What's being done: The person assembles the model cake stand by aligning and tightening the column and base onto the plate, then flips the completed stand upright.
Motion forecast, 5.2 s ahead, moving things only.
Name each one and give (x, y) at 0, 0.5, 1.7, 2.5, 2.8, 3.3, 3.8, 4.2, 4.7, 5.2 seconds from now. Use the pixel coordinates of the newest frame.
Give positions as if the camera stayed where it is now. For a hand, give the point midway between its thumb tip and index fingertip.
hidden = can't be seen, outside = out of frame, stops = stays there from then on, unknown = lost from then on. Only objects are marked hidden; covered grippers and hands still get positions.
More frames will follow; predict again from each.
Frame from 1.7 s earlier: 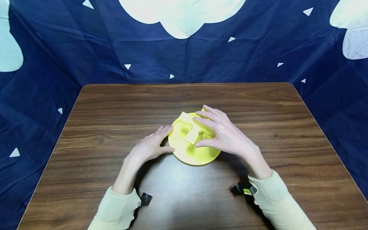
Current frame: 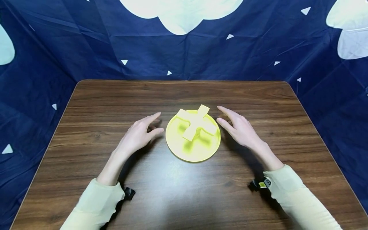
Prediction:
yellow round cake stand plate with column: (193, 136) (193, 136) (193, 136) (194, 133) (194, 131) (194, 125) (195, 119) (196, 115) (197, 110) (197, 103)
yellow cross-shaped base: (197, 121) (197, 121) (197, 121) (197, 118) (197, 116) (197, 112) (199, 111) (201, 116) (200, 125) (199, 129)
left hand: (157, 120) (160, 122) (163, 128) (162, 127) (161, 124) (160, 118) (162, 110) (162, 111) (160, 106) (161, 101)
right hand: (213, 113) (211, 120) (210, 125) (211, 123) (212, 120) (212, 114) (215, 110) (217, 107) (218, 103) (221, 99)

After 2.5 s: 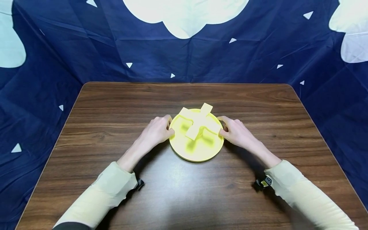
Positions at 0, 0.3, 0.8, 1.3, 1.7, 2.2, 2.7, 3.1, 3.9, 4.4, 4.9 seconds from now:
yellow round cake stand plate with column: (197, 135) (197, 133) (196, 126) (197, 120) (199, 116) (200, 112) (200, 104) (200, 101) (202, 103) (202, 107) (201, 110)
yellow cross-shaped base: (200, 120) (200, 118) (200, 114) (202, 113) (203, 118) (203, 126) (202, 130) (200, 132) stops
left hand: (165, 128) (164, 126) (163, 119) (165, 112) (165, 113) (164, 108) (164, 103) (165, 102) (166, 103) (165, 107) (165, 111)
right hand: (214, 124) (215, 122) (215, 116) (217, 112) (219, 109) (221, 105) (224, 101) (225, 101) (225, 103) (224, 106) (224, 111)

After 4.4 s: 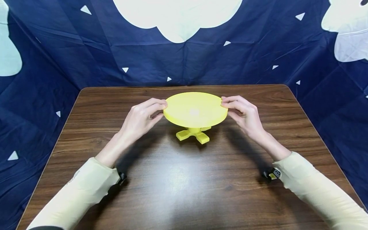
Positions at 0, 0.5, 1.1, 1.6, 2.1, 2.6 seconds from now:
yellow round cake stand plate with column: (195, 109) (195, 112) (195, 116) (195, 118) (195, 119) hidden
left hand: (160, 110) (160, 114) (160, 118) stops
right hand: (219, 108) (219, 113) (217, 117) stops

